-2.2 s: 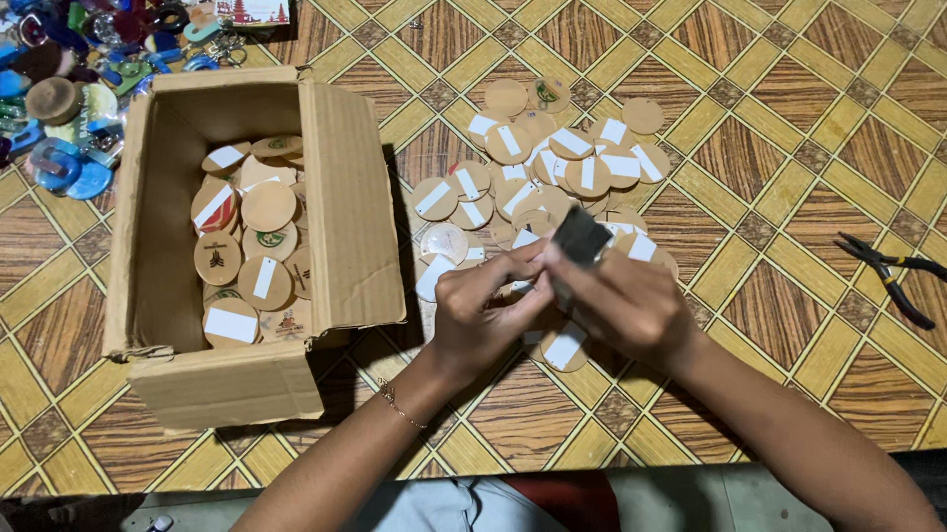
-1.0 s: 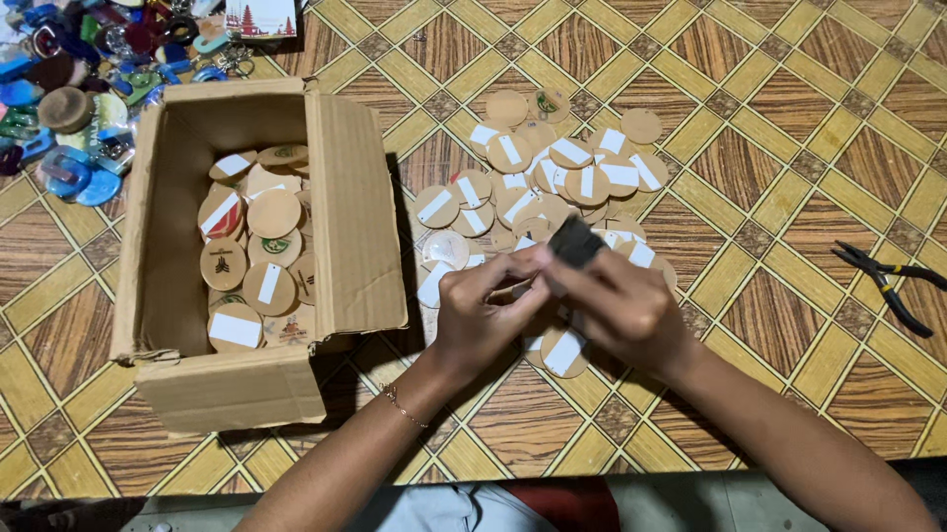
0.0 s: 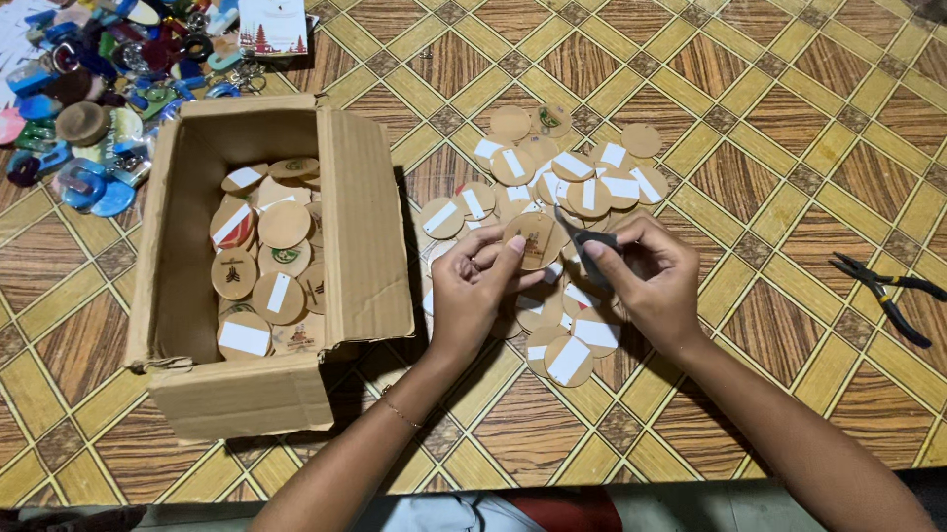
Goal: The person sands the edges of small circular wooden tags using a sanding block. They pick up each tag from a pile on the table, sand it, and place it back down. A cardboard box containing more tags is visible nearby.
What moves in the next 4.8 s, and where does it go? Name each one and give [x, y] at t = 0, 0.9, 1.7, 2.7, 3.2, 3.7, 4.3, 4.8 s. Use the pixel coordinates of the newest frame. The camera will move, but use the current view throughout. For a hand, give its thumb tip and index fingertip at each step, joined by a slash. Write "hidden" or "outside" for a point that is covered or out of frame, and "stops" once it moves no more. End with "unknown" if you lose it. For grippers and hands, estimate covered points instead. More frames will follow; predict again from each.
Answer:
dark gray folded sandpaper: [590, 247] [588, 248] [590, 245] [576, 276] [589, 261] [570, 280] [604, 244] [594, 259]
left hand: [518, 243]/[519, 229] [526, 245]/[530, 226] [519, 245]/[521, 213] [517, 248]/[521, 230] [530, 249]/[526, 240] [526, 252]/[524, 248] [534, 251]/[529, 247] [527, 249]/[528, 232]
right hand: [589, 247]/[603, 257] [582, 268]/[578, 256] [566, 278]/[563, 252] [554, 289]/[555, 287] [563, 278]/[562, 271] [549, 301]/[544, 291] [579, 265]/[565, 248] [572, 272]/[558, 260]

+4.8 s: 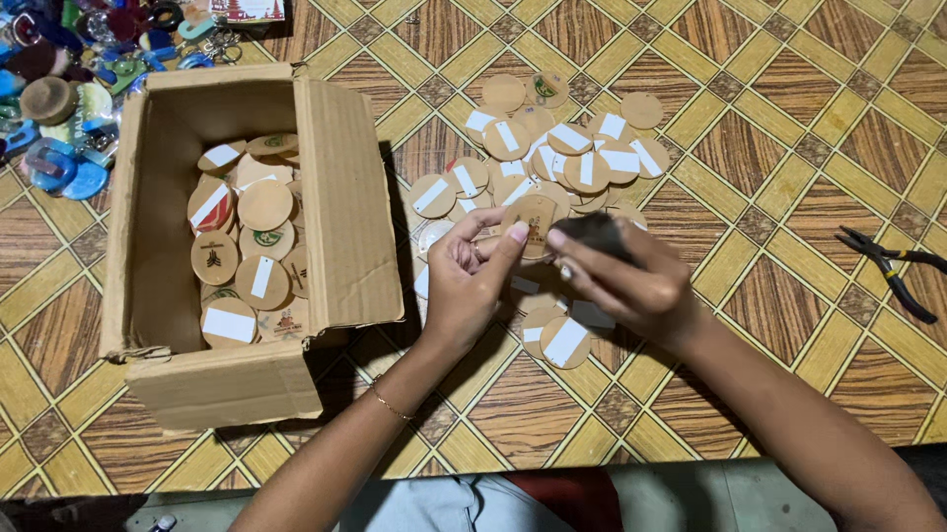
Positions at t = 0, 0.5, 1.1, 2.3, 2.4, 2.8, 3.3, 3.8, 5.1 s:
dark gray folded sandpaper: [592, 238] [610, 223] [609, 193] [599, 205] [601, 204] [602, 206] [606, 216] [617, 212] [607, 238]
round tan tag with dark printed design: [531, 226] [538, 240] [565, 254] [570, 267] [564, 260] [563, 262] [550, 275] [555, 272] [549, 282]
left hand: [521, 228]/[523, 211] [528, 237]/[531, 216] [564, 253]/[562, 232] [564, 266]/[566, 252] [559, 260]/[560, 245] [566, 271]/[571, 264] [561, 270]/[565, 268] [558, 272]/[563, 267] [564, 282]/[566, 274]
right hand: [569, 252]/[554, 239] [586, 244]/[570, 231] [601, 222]/[586, 216] [587, 223]/[573, 227] [588, 225]/[577, 221] [581, 230]/[568, 230] [589, 239]/[575, 234] [591, 233]/[578, 225] [573, 262]/[568, 246]

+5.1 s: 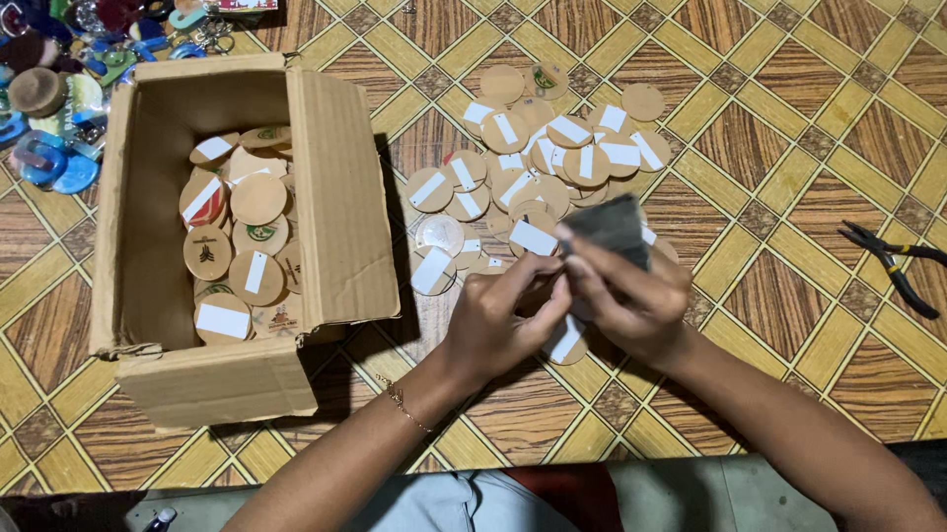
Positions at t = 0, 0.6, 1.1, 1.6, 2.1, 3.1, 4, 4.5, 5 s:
dark gray folded sandpaper: [607, 232] [606, 219] [594, 203] [601, 233] [584, 260] [594, 187] [615, 229] [615, 231] [602, 234]
round tan tag with dark printed design: [547, 278] [556, 245] [550, 247] [538, 258] [537, 253] [548, 236] [543, 258] [540, 264] [537, 263]
left hand: [562, 277]/[565, 270] [560, 248]/[556, 223] [553, 250]/[554, 229] [543, 257]/[551, 230] [544, 257]/[552, 231] [555, 243]/[544, 232] [537, 255]/[529, 271] [546, 265]/[554, 266] [546, 259]/[537, 280]
right hand: [572, 257]/[567, 241] [611, 194]/[595, 215] [589, 223]/[573, 230] [570, 258]/[554, 236] [561, 263]/[525, 248] [577, 225]/[573, 205] [581, 279]/[586, 269] [581, 277]/[583, 271] [575, 274]/[569, 269]

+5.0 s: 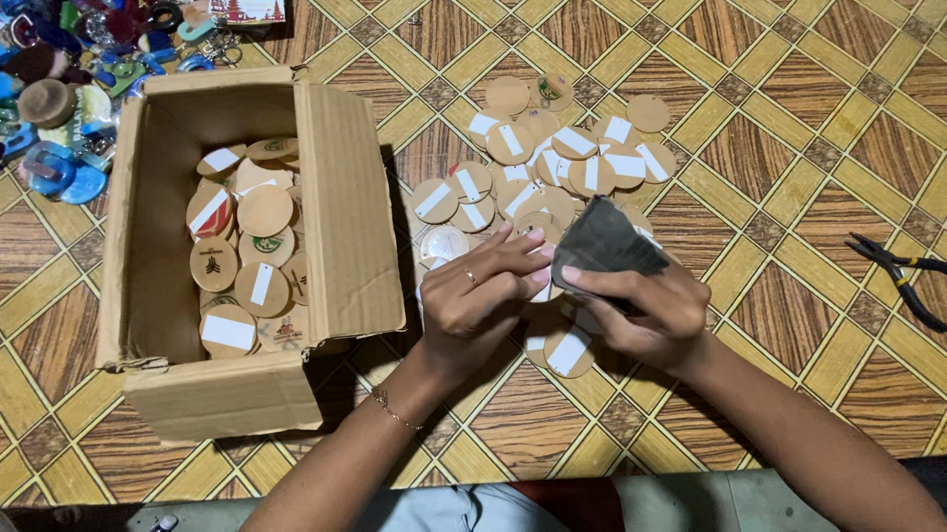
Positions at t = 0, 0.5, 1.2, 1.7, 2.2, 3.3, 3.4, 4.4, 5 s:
dark gray folded sandpaper: [607, 247] [590, 276] [587, 283] [609, 224] [594, 241] [560, 297] [565, 299] [594, 277] [593, 270]
round tan tag with dark printed design: [542, 276] [537, 282] [537, 285] [545, 277] [521, 259] [515, 286] [517, 287] stops
left hand: [551, 273]/[542, 294] [551, 279]/[540, 303] [550, 277]/[528, 304] [555, 281]/[535, 306] [540, 240]/[548, 238] [490, 243]/[560, 263] [497, 245]/[569, 266] [501, 261]/[564, 278] [503, 254]/[564, 272]
right hand: [580, 286]/[574, 282] [591, 306]/[569, 302] [585, 313]/[562, 302] [589, 266]/[576, 258] [584, 277]/[565, 270] [558, 348]/[514, 313] [563, 341]/[528, 312] [573, 315]/[540, 287] [572, 313]/[541, 283]

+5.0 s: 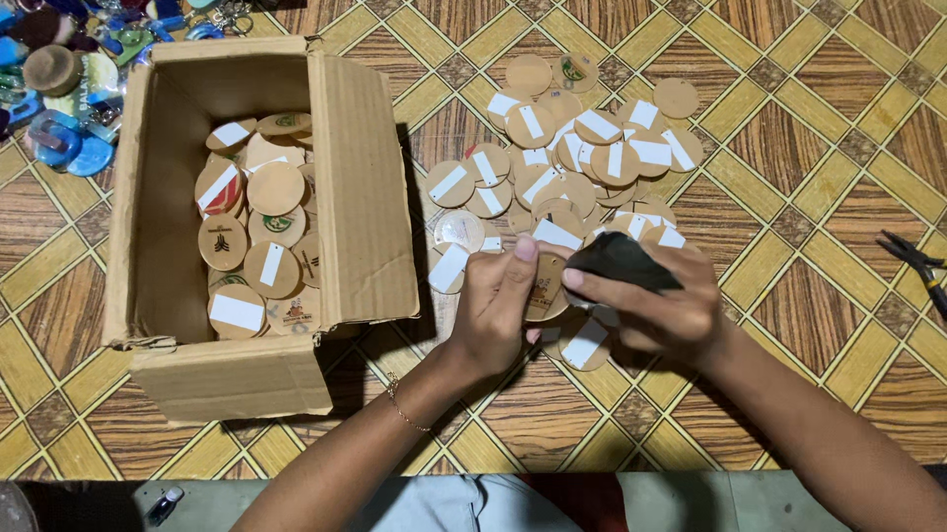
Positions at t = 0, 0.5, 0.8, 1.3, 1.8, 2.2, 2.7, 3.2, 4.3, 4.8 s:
dark gray folded sandpaper: [620, 265] [632, 222] [621, 235] [632, 226] [619, 256] [640, 232] [631, 256] [622, 282] [618, 266] [622, 274]
round tan tag with dark printed design: [545, 285] [566, 261] [560, 269] [571, 270] [572, 273] [574, 275] hidden hidden hidden hidden
left hand: [527, 245]/[589, 266] [573, 285]/[587, 219] [570, 286]/[587, 212] [578, 290]/[592, 240] [582, 306]/[576, 296] [582, 296]/[597, 237] [579, 302]/[605, 216] [591, 312]/[616, 215] [579, 293]/[594, 237] [582, 305]/[606, 228]
right hand: [595, 309]/[564, 276] [614, 264]/[590, 252] [603, 274]/[581, 263] [611, 264]/[577, 244] [616, 285]/[573, 283] [620, 260]/[585, 258] [614, 317]/[579, 283] [602, 304]/[564, 296] [600, 310]/[571, 281] [604, 310]/[575, 280]

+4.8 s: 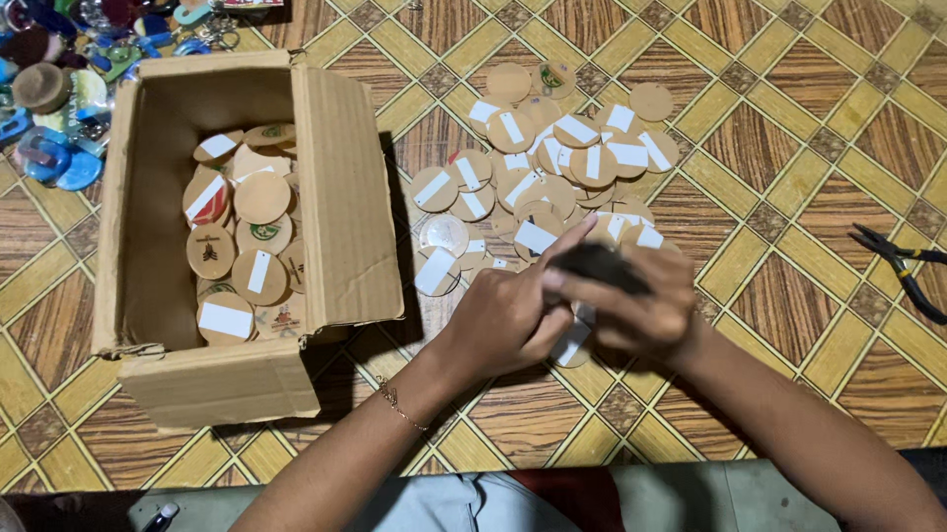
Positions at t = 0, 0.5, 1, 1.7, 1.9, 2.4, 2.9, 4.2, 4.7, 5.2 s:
dark gray folded sandpaper: [596, 269] [616, 246] [608, 256] [616, 245] [609, 236] [648, 194] [572, 229] [570, 240] [613, 209] [615, 177]
round tan tag with dark printed design: hidden [556, 286] [549, 291] [550, 286] [535, 274] [502, 205] [517, 229] [520, 223] [545, 247] [546, 241]
left hand: [561, 301]/[580, 225] [560, 299]/[581, 239] [559, 303]/[575, 247] [555, 296]/[574, 225] [543, 289]/[562, 208] [531, 220]/[534, 196] [498, 230]/[530, 238] [497, 222]/[519, 250] [553, 262]/[566, 234] [550, 248]/[564, 233]
right hand: [581, 305]/[551, 277] [608, 293]/[574, 263] [585, 309]/[552, 285] [604, 266]/[560, 253] [602, 262]/[552, 252] [611, 245]/[597, 225] [569, 262]/[534, 250] [552, 261]/[520, 244] [599, 242]/[555, 225] [604, 216]/[570, 193]

